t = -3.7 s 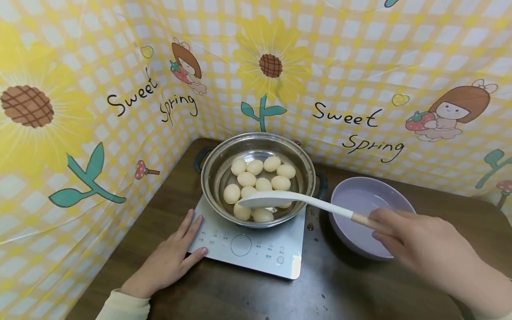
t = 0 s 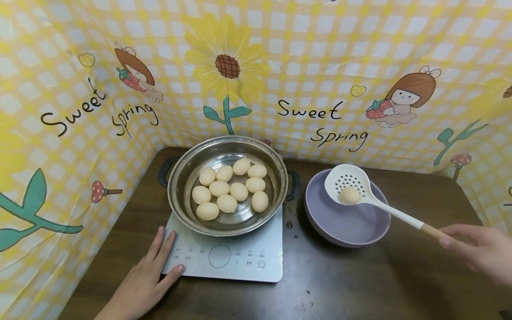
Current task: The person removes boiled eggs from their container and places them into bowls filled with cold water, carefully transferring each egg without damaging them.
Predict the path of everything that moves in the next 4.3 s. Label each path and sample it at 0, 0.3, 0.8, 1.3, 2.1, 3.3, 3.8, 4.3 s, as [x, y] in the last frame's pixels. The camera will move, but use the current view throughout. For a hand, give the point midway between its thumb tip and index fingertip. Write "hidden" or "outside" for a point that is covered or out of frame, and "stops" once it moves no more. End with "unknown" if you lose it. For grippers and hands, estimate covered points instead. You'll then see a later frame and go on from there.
white slotted spoon with wooden handle: [378, 203] [383, 195] [379, 192] [366, 180] [297, 178] [283, 200] [278, 204] [277, 206]
boiled egg: [349, 196] [315, 205] stops
boiled egg: [259, 202] [259, 202] [259, 202] [259, 202] [259, 202] [240, 222] [236, 221] [235, 217]
right hand: [422, 236] [427, 231] [433, 222] [425, 222] [355, 208] [335, 213] [325, 213] [317, 209]

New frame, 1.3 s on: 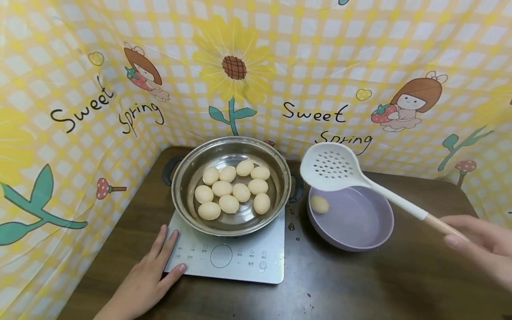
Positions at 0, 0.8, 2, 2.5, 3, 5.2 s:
white slotted spoon with wooden handle: [370, 184] [301, 179] [287, 201] [282, 205] [280, 207] hidden
boiled egg: [262, 204] [262, 204] [243, 222] [238, 222] [238, 217] hidden
right hand: [430, 227] [359, 211] [338, 216] [329, 215] [321, 211] unknown

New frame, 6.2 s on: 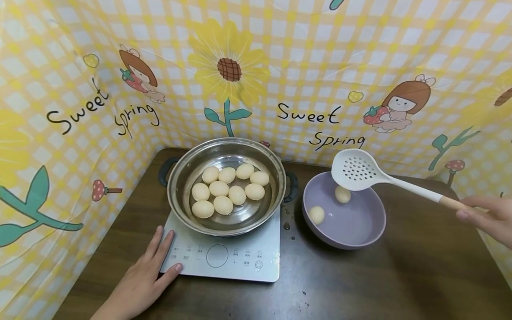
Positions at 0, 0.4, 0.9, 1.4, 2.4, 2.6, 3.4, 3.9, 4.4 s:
white slotted spoon with wooden handle: hidden [386, 176] [333, 168] [290, 169] [286, 191] [284, 196] [274, 206] [261, 208] [263, 202]
boiled egg: [254, 191] [254, 191] [254, 191] [254, 191] [248, 212] [243, 218] [227, 222] [215, 219] [231, 203]

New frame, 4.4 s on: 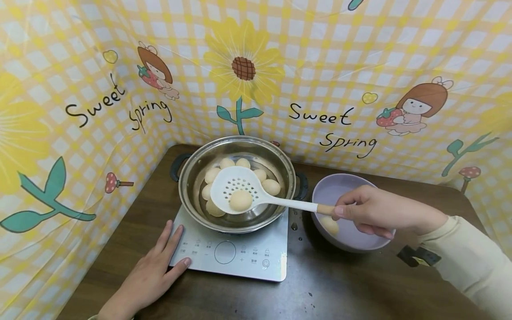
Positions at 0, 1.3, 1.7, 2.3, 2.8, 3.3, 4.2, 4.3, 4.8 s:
white slotted spoon with wooden handle: [274, 200] [340, 191] [383, 200] [396, 207] [403, 187] [337, 170] [297, 189] [296, 192] [290, 202]
boiled egg: [241, 201] [321, 178] [363, 184] [323, 212] stops
boiled egg: [270, 188] [270, 188] [270, 188] [270, 188] [270, 188] [270, 188] [270, 188] [270, 188] [246, 227]
right hand: [326, 217] [412, 226] [453, 243] [453, 249] [472, 233] [398, 219] [356, 215] [354, 216] [349, 222]

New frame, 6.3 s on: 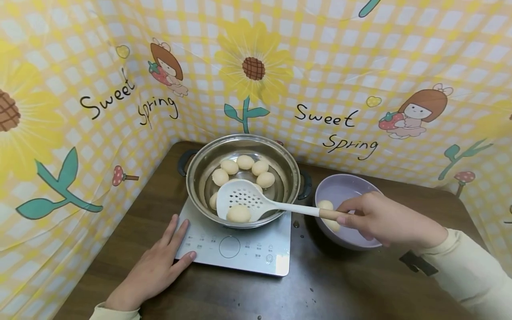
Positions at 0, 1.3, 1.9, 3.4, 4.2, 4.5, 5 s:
white slotted spoon with wooden handle: [278, 205] [318, 190] [361, 190] [389, 183] [322, 172] [302, 170] [301, 177]
boiled egg: [238, 214] [285, 181] [329, 177] [355, 200] stops
right hand: [326, 221] [377, 212] [429, 221] [443, 214] [373, 204] [350, 201] [348, 200]

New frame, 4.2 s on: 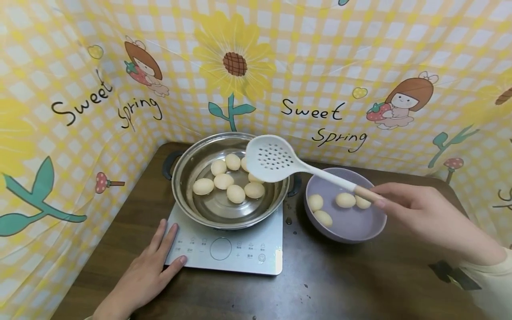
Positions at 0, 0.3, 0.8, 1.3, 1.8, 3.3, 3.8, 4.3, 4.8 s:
white slotted spoon with wooden handle: [308, 169] [288, 168] [287, 175] [288, 187] [281, 194] [264, 204] [263, 199] [271, 193] [281, 188]
boiled egg: [254, 189] [254, 189] [254, 189] [253, 206] [241, 215] [219, 210] [223, 186] [250, 182] [262, 172]
right hand: [360, 199] [338, 197] [335, 197] [341, 206] [333, 209] [314, 212] [315, 211] [324, 208] [344, 209]

